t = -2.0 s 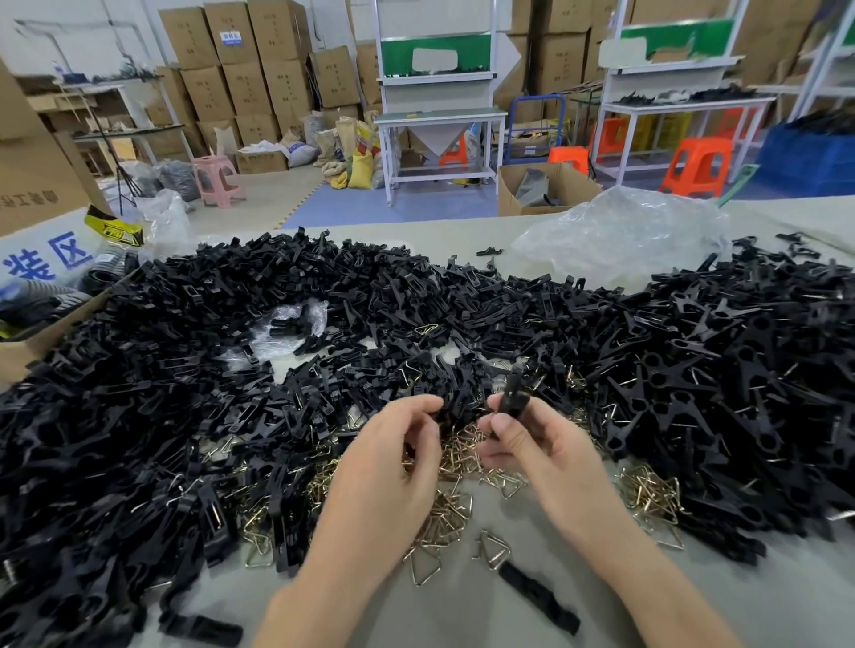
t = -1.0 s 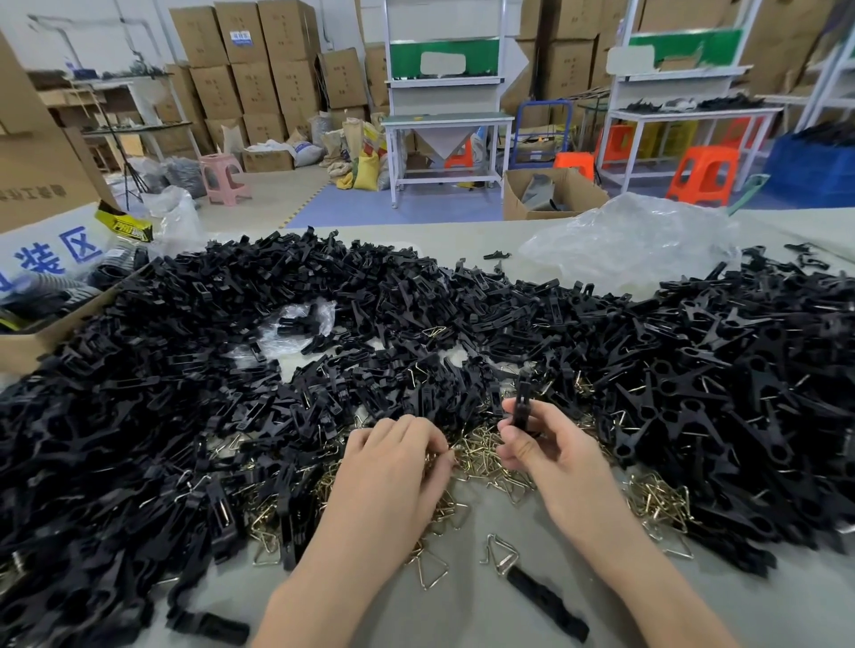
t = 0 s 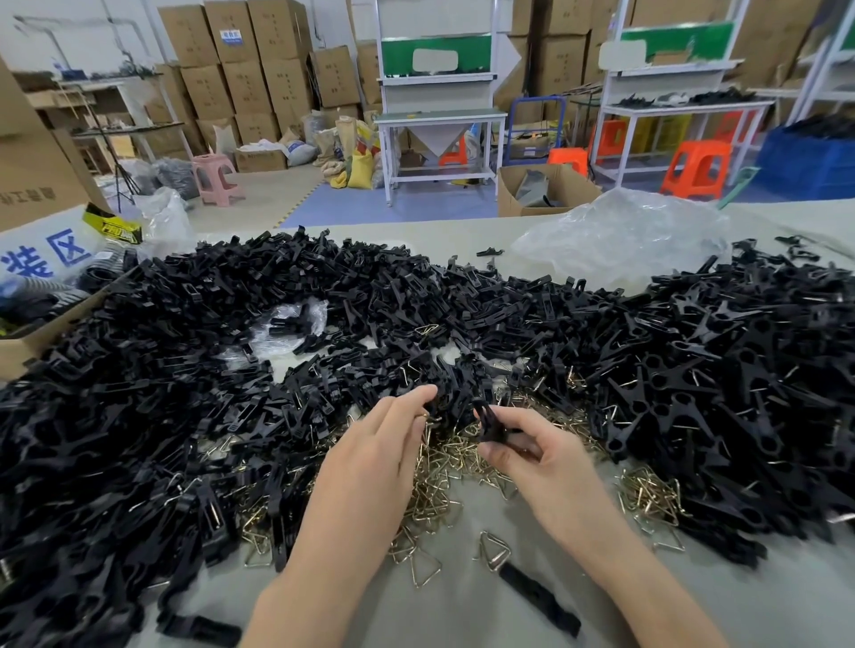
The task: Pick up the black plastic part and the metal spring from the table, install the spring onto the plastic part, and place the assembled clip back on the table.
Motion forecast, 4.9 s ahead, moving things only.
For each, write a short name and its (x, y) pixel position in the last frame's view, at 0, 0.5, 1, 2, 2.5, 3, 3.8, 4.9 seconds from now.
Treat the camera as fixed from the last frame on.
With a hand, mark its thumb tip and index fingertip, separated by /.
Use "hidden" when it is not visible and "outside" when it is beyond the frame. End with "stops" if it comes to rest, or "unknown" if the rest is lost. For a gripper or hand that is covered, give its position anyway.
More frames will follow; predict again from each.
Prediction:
black plastic clip: (490, 425) (488, 430) (474, 444) (450, 453) (443, 454) (452, 465) hidden hidden
brass wire spring: (426, 413) (418, 402) (455, 443) hidden hidden hidden hidden hidden
left hand: (427, 419)/(437, 383) (412, 407)/(427, 383) (443, 425)/(441, 398) (491, 454)/(496, 424) (500, 454)/(504, 457) (501, 452)/(510, 465) (434, 458)/(406, 428) (428, 416)/(451, 379)
right hand: (478, 448)/(476, 409) (474, 450)/(470, 410) (472, 459)/(469, 427) (453, 479)/(444, 443) (450, 487)/(436, 425) (461, 497)/(434, 444) (491, 425)/(476, 409) (519, 413)/(501, 386)

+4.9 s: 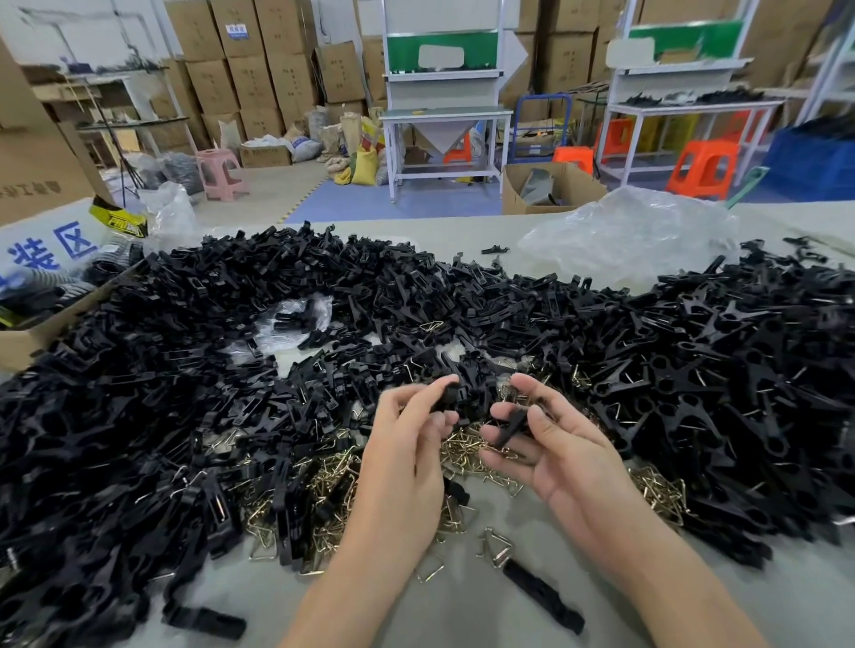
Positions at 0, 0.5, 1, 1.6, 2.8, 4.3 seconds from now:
black plastic clip half: (510, 426) (497, 427) (484, 436) (486, 440) (519, 408) (499, 429)
black plastic clip half: (449, 397) (460, 419) (464, 428) (469, 437) (515, 402) (483, 411)
left hand: (434, 413)/(457, 376) (454, 422)/(481, 404) (458, 425)/(483, 396) (460, 435)/(485, 410) (474, 458)/(462, 455) (475, 424)/(464, 393)
right hand: (525, 411)/(506, 384) (498, 428)/(484, 393) (491, 437)/(477, 391) (484, 441)/(474, 393) (524, 410)/(527, 386) (497, 429)/(502, 399)

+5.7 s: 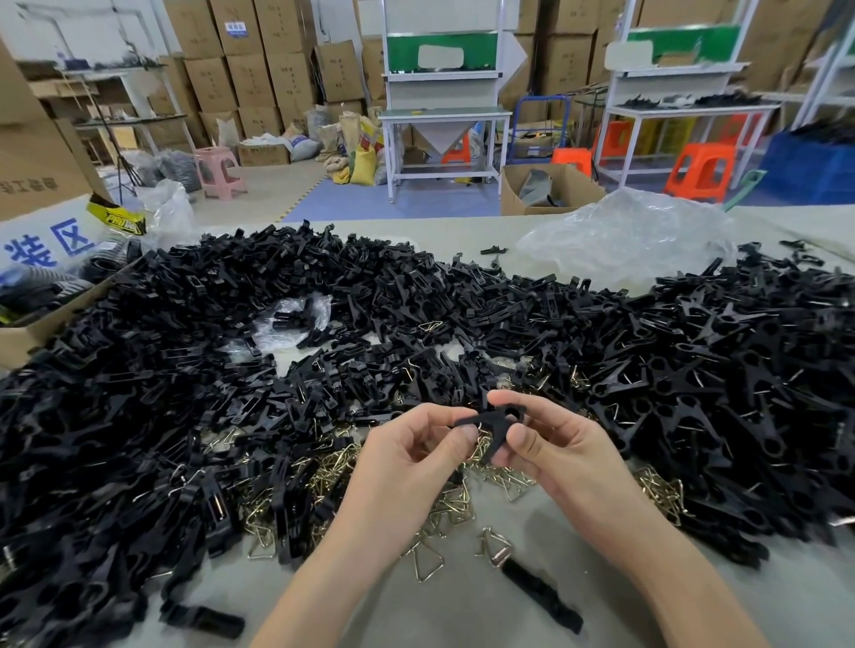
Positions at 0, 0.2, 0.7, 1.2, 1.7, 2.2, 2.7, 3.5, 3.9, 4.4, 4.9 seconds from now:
black plastic clip half: (497, 433) (493, 433) (497, 439) (497, 437) (484, 490) (480, 485) (475, 486) hidden hidden hidden hidden
black plastic clip half: (485, 418) (482, 418) (490, 423) (487, 420) (453, 452) (449, 448) (450, 449) hidden hidden hidden hidden
left hand: (473, 430)/(480, 421) (469, 429)/(479, 415) (477, 424)/(482, 400) (498, 421)/(496, 406) (506, 447)/(521, 483) (491, 429)/(494, 474) (496, 426)/(504, 487) (450, 427)/(438, 391) (450, 427)/(447, 423) (435, 430)/(444, 395) (480, 424)/(485, 399)
right hand: (506, 430)/(486, 396) (505, 431)/(486, 404) (505, 436)/(482, 410) (512, 443)/(483, 413) (477, 461)/(450, 438) (469, 459)/(446, 421) (462, 474)/(448, 431) (504, 418)/(493, 394) (494, 432)/(476, 409) (499, 422)/(479, 407) (524, 397)/(499, 397)

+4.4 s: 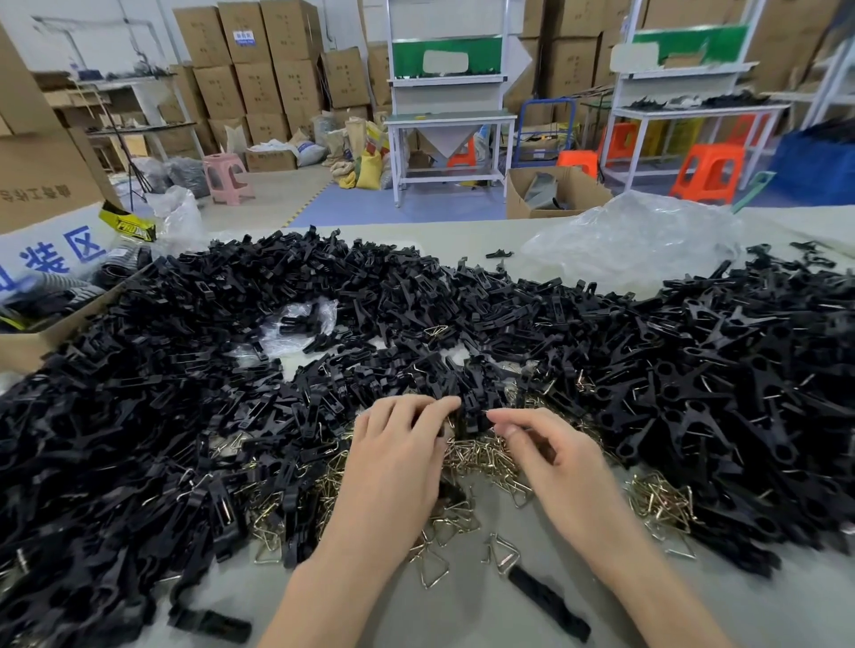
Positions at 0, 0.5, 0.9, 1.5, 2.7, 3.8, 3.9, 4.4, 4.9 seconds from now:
black plastic clip half: hidden (515, 417) (509, 429) (528, 425) (516, 417) (548, 399) (546, 400) (525, 411) (529, 413)
black plastic clip half: hidden (478, 417) (443, 397) (504, 424) (497, 408) (551, 388) (547, 391) (524, 398) (520, 403)
left hand: (440, 435)/(449, 400) (486, 429)/(490, 404) (451, 416)/(459, 383) (502, 443)/(507, 414) (486, 436)/(493, 397) (447, 420)/(450, 419) (446, 419)/(450, 419) (438, 413)/(454, 404) (471, 437)/(481, 436)
right hand: (505, 427)/(484, 411) (530, 403)/(504, 402) (513, 429)/(491, 410) (518, 447)/(517, 433) (490, 434)/(482, 406) (526, 409)/(519, 390) (524, 411)/(516, 391) (502, 432)/(491, 408) (505, 422)/(488, 397)

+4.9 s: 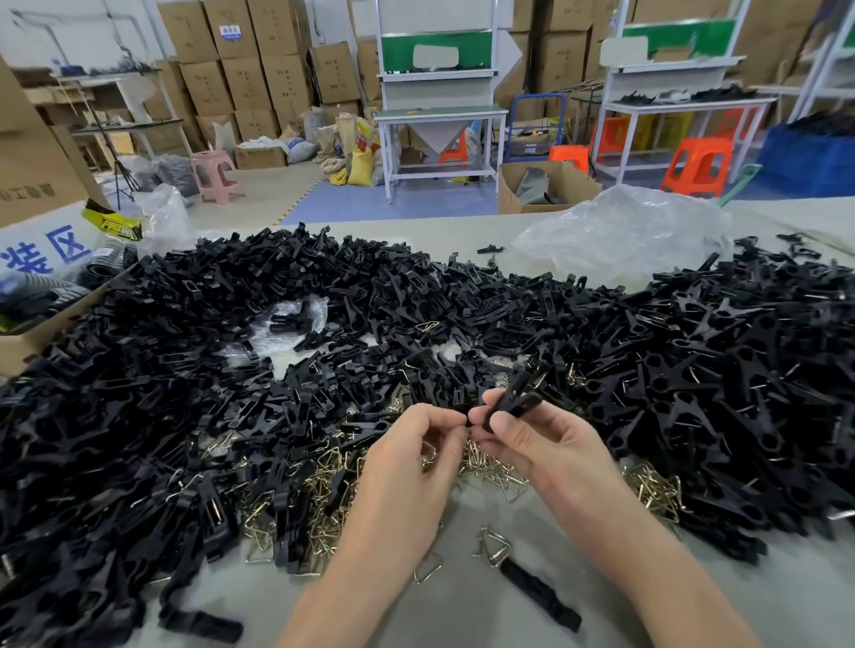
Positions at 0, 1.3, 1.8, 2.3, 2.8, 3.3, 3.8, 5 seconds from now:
black plastic clip half: (518, 408) (514, 414) (499, 415) (487, 432) (480, 444) (476, 450) (452, 460) (444, 454)
black plastic clip half: (509, 397) (502, 405) (501, 401) (486, 419) (479, 427) (467, 436) (449, 452) (441, 448)
brass wire spring: hidden (466, 421) (449, 414) (459, 419) (469, 438) hidden hidden hidden
left hand: (461, 433)/(471, 431) (465, 429)/(477, 427) (444, 414)/(457, 396) (448, 418)/(455, 394) (461, 427)/(464, 437) (481, 446)/(463, 476) (479, 477)/(483, 414) (488, 454)/(493, 455)
right hand: (494, 417)/(478, 392) (495, 425)/(473, 404) (476, 438)/(476, 398) (471, 446)/(468, 399) (485, 452)/(467, 403) (477, 458)/(451, 421) (463, 474)/(428, 440) (439, 503)/(439, 412)

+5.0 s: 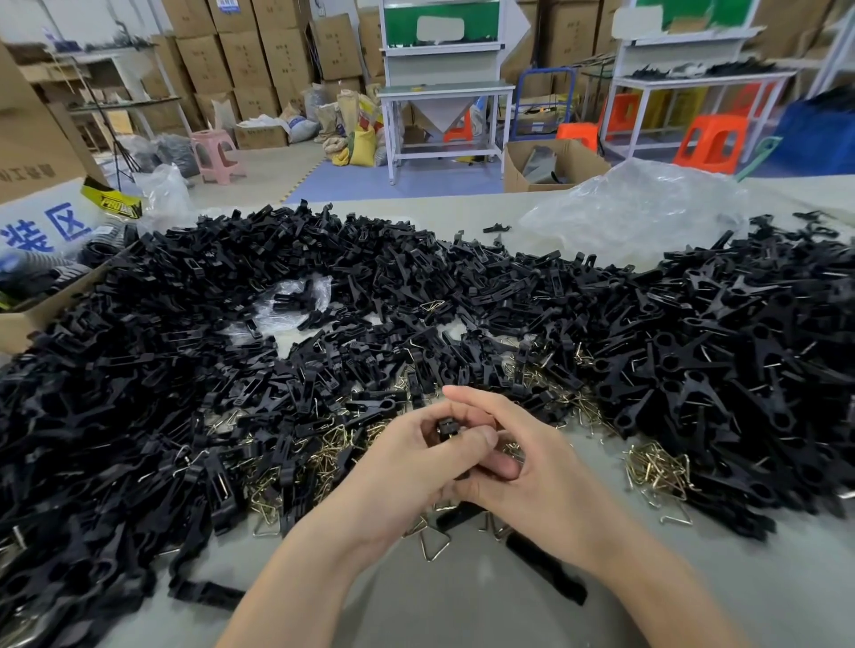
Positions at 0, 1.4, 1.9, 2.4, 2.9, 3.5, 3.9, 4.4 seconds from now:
black plastic clip half: hidden hidden hidden hidden (370, 332) (494, 395) (534, 364) (523, 376)
left hand: (495, 431)/(500, 432) (410, 368)/(416, 352) (410, 360)/(387, 317) (381, 348)/(386, 330) (381, 333)/(375, 322) (494, 422)/(488, 386) (460, 398)/(459, 361) (451, 390)/(454, 382)
right hand: (445, 480)/(445, 389) (609, 352)/(579, 337) (557, 368)/(532, 356) (550, 379)/(527, 362) (534, 389)/(511, 366) (486, 399)/(465, 375) (541, 360)/(520, 346) (513, 388)/(506, 359)

